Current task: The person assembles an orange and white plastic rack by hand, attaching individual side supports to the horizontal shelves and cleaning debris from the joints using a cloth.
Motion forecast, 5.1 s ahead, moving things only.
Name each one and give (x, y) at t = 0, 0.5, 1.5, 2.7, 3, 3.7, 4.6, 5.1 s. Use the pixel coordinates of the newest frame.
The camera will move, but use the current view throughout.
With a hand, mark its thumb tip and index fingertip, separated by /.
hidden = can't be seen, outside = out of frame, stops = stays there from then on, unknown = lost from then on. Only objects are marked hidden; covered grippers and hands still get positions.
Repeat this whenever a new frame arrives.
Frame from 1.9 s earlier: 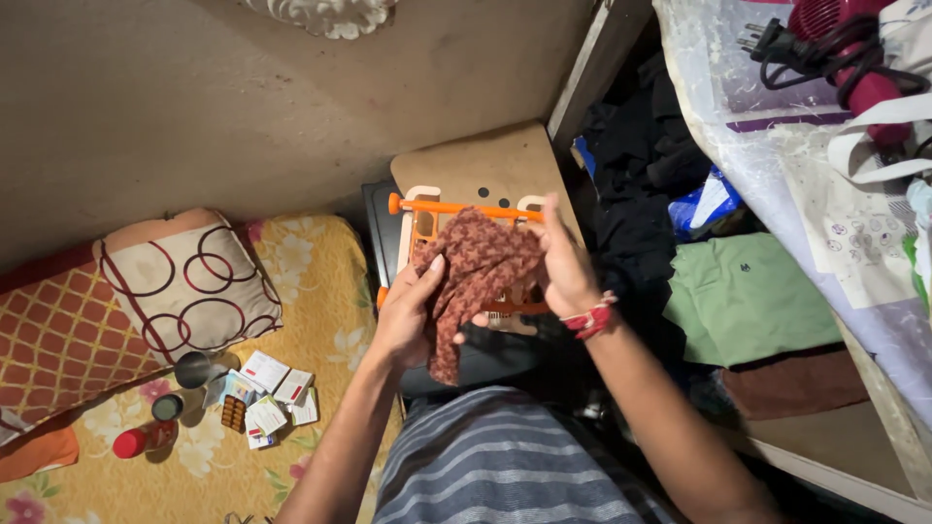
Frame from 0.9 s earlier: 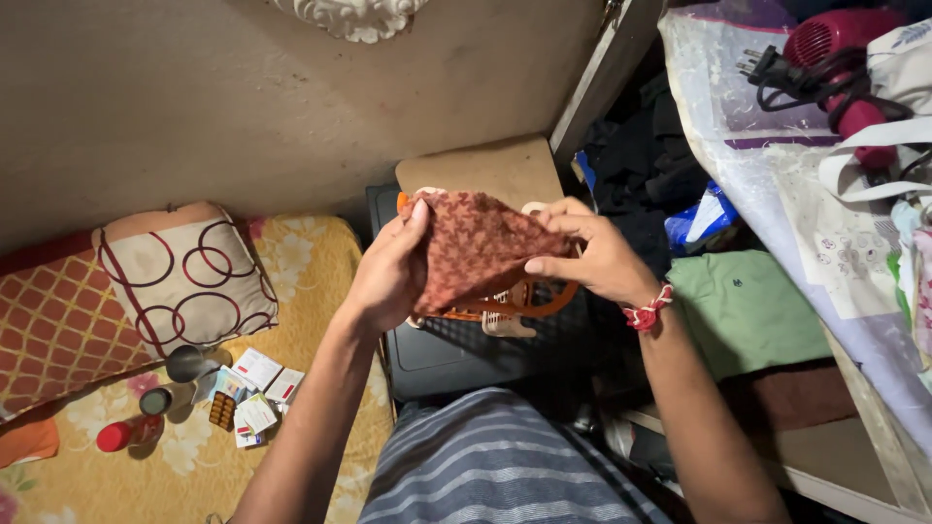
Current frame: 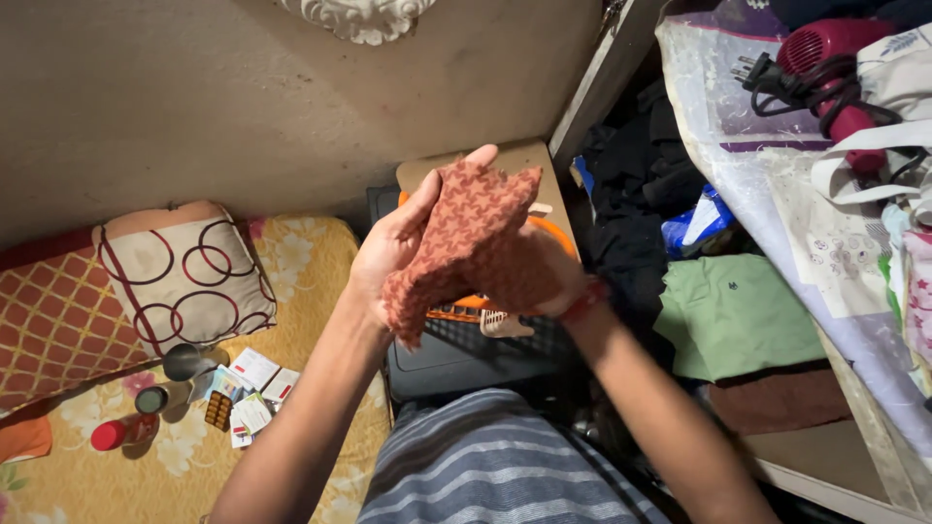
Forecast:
reddish-brown patterned cloth: (466, 245) (454, 249) (496, 250) (467, 292) (487, 278) (519, 313) (534, 337) (513, 324)
left hand: (431, 171)/(493, 152) (390, 159)/(442, 140) (425, 328)/(416, 323) (472, 260)/(481, 251) (485, 257)/(469, 243) (492, 296)/(498, 263) (522, 313)/(533, 281) (472, 281)/(513, 266)
right hand: (525, 217)/(493, 205) (540, 223)/(493, 211) (576, 220)/(504, 193) (505, 325)/(490, 256) (549, 258)/(539, 250) (561, 296)/(548, 268) (612, 279)/(596, 266) (555, 355)/(529, 324)

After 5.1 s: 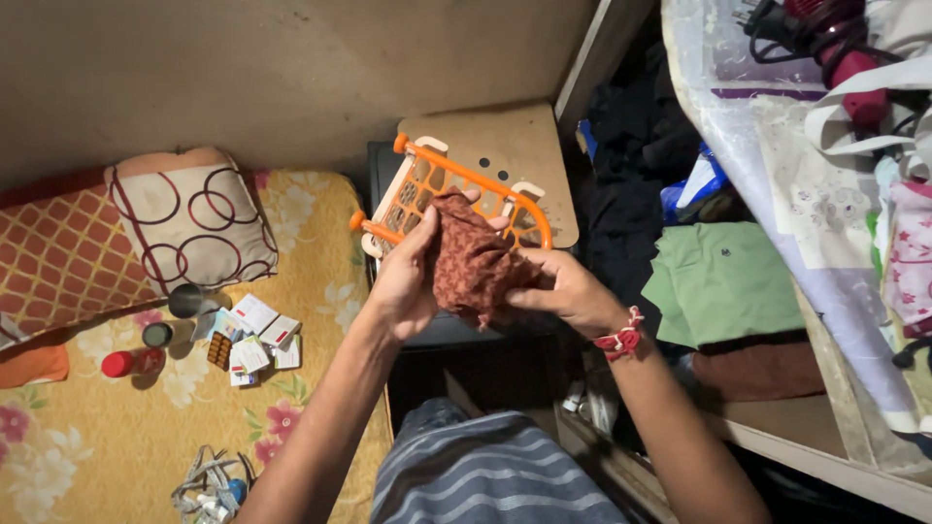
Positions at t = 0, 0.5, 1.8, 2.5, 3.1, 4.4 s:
reddish-brown patterned cloth: (473, 262) (499, 270) (463, 164) (455, 175) (466, 192) (455, 193)
orange and white plastic rack: (451, 207) (451, 207) (436, 218) (432, 212) (445, 213) (464, 196)
left hand: (428, 212)/(474, 202) (509, 309)/(505, 236) (404, 157)/(412, 143) (395, 156)/(395, 145) (409, 167)/(401, 157) (413, 168)/(408, 157)
right hand: (514, 296)/(494, 269) (525, 296)/(505, 274) (455, 138)/(451, 136) (451, 168)/(447, 160) (446, 167)/(443, 186) (429, 149)/(426, 185)

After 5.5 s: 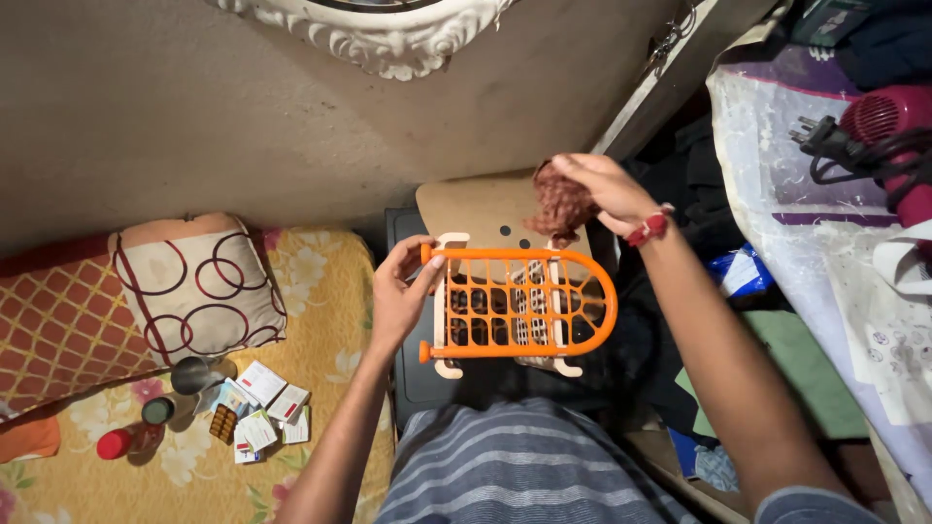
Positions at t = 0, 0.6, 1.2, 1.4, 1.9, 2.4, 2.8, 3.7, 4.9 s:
reddish-brown patterned cloth: (561, 201) (500, 282) (500, 285) (500, 280) (530, 205) (614, 271) (640, 299) (506, 362) (462, 359)
orange and white plastic rack: (514, 306) (511, 301) (515, 306) (516, 304) (519, 306) (511, 305) (503, 280) (487, 284) (494, 280)
left hand: (440, 258)/(434, 239) (524, 329)/(435, 246) (527, 332)/(440, 246) (526, 331)/(441, 246) (529, 330)/(443, 245) (511, 369)/(518, 294) (488, 313)/(494, 281) (398, 304)/(402, 290) (405, 330)/(404, 311)
right hand: (558, 165)/(541, 183) (470, 228)/(489, 264) (474, 242)/(480, 265) (474, 242)/(478, 266) (535, 166)/(518, 182) (638, 229)/(614, 231) (676, 267)/(655, 260) (507, 359)/(501, 335) (477, 370)/(473, 356)

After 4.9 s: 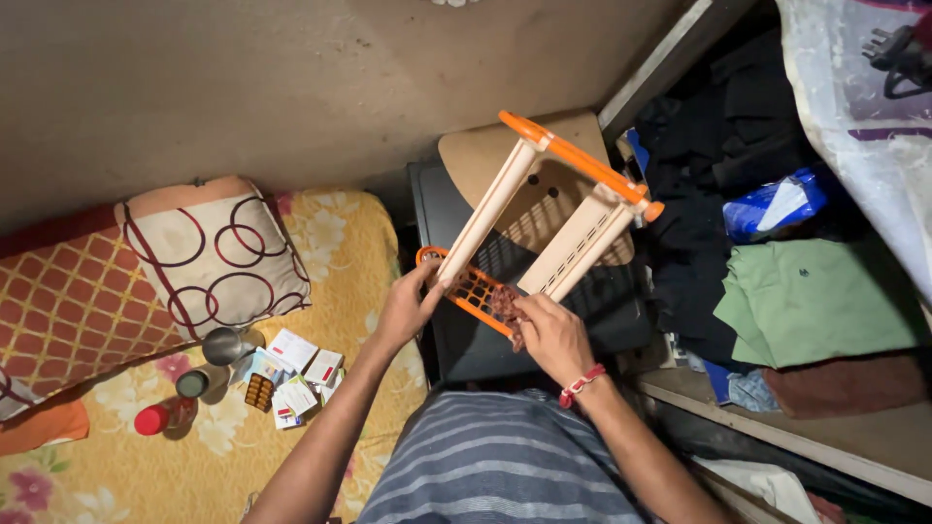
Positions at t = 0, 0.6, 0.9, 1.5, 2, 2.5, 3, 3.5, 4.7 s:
reddish-brown patterned cloth: (508, 307) (529, 286) (517, 252) (487, 164) (476, 228) (466, 300) (472, 214) (484, 299) (476, 162)
orange and white plastic rack: (536, 226) (518, 253) (514, 254) (517, 254) (521, 249) (517, 242) (520, 231) (523, 227) (522, 245)
left hand: (446, 283)/(442, 265) (453, 300)/(459, 302) (469, 332)/(437, 265) (488, 335)/(462, 260) (488, 335)/(463, 263) (484, 324)/(481, 303) (492, 313)/(478, 302) (485, 310)/(486, 294) (491, 328)/(481, 301)
right hand: (525, 317)/(519, 304) (539, 291)/(536, 277) (520, 236)/(529, 215) (489, 170)/(490, 161) (476, 252)/(475, 240) (480, 316)/(472, 311) (474, 206)/(475, 199) (493, 298)/(487, 292) (485, 173)/(480, 164)

